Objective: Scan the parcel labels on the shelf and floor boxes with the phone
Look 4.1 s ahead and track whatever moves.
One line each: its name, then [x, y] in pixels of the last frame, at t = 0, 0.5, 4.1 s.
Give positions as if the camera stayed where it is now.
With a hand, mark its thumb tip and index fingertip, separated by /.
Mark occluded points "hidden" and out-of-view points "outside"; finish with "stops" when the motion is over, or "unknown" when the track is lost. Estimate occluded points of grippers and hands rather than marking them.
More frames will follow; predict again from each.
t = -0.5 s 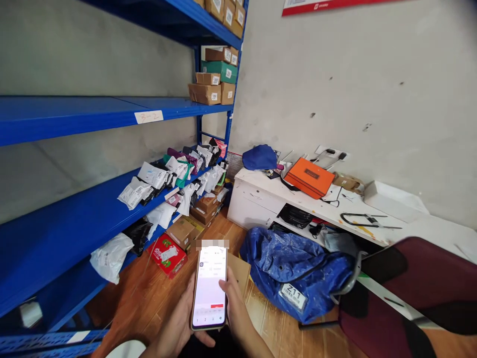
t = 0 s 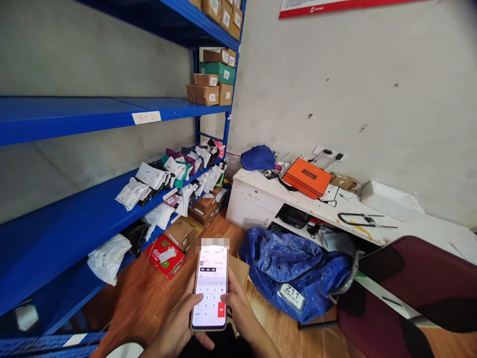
smartphone: [211, 286] [214, 290] [153, 232]
left hand: [202, 290]/[195, 270] [204, 315]/[194, 275] unknown
right hand: [222, 299]/[213, 265] [222, 287]/[216, 267] [157, 224]/[153, 228]

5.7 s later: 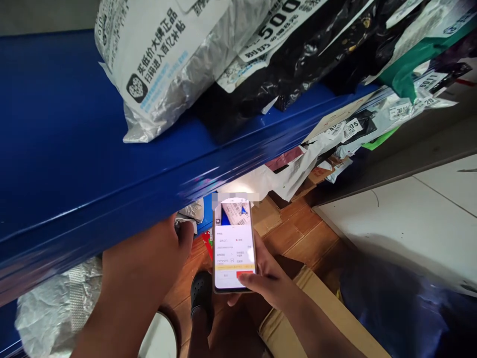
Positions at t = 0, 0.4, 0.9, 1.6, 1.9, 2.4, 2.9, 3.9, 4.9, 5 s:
smartphone: [233, 245] [261, 275] [260, 274] [254, 290] [217, 255] [195, 238] [196, 241] hidden [195, 238] [194, 239]
white plastic mailer: [191, 211] [196, 209] [209, 205] [215, 205] hidden hidden hidden hidden hidden hidden
light grey plastic mailer: hidden hidden hidden [174, 229] [171, 233] hidden hidden [166, 245] [162, 242] [161, 243]
right hand: [238, 276]/[237, 222] [266, 300]/[263, 253] [276, 308]/[261, 251] [274, 329]/[253, 256] [225, 273]/[221, 227] [196, 227]/[196, 207] [196, 225]/[195, 208] unknown

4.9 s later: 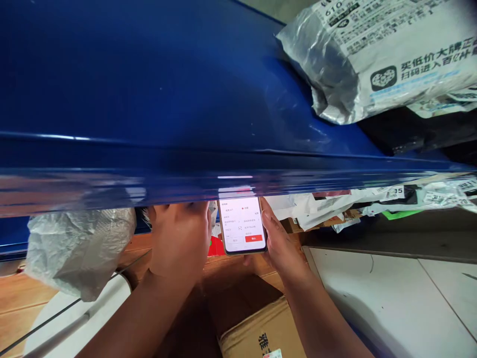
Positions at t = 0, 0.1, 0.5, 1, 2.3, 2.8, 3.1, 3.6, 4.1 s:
smartphone: [241, 223] [241, 223] [238, 223] [238, 228] [284, 277] [284, 288] [285, 299] [253, 275] [256, 258]
black plastic parcel: hidden hidden hidden hidden [154, 217] [154, 217] [154, 217] [143, 219] [148, 207]
light grey plastic mailer: [212, 213] [212, 213] [211, 214] [211, 214] [236, 205] [244, 205] [232, 208] stops
left hand: [198, 204]/[205, 194] [198, 204]/[206, 194] [197, 205]/[205, 193] [197, 205]/[205, 197] [209, 205]/[220, 186] [220, 195]/[228, 183] [229, 205]/[218, 183] [196, 204]/[196, 190] [189, 207]/[195, 196]
right hand: [257, 210]/[242, 198] [256, 209]/[240, 201] [253, 207]/[237, 198] [251, 217]/[240, 200] [284, 303]/[282, 259] [289, 316]/[282, 261] [328, 346]/[280, 271] [274, 309]/[249, 257] [274, 281]/[254, 235]

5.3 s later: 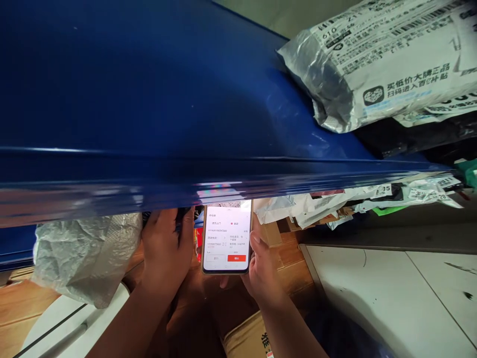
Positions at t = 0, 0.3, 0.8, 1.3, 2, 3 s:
smartphone: [227, 234] [228, 235] [232, 240] [236, 244] [242, 260] [245, 260]
black plastic parcel: [179, 219] [179, 218] [183, 215] [184, 214] stops
left hand: [188, 210]/[187, 207] [188, 210]/[188, 208] [192, 208]/[190, 208] [194, 209]/[193, 206] stops
right hand: [248, 230]/[235, 208] [249, 232]/[233, 209] [232, 273]/[233, 220] [238, 280]/[238, 224] [247, 306]/[240, 244] [252, 303]/[245, 241]

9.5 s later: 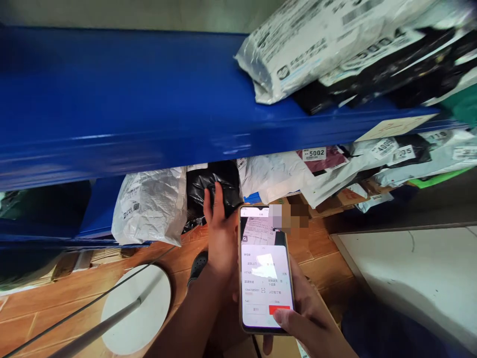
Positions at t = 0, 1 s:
smartphone: [265, 270] [290, 261]
right hand: [272, 310]/[261, 252] [302, 313]/[290, 239]

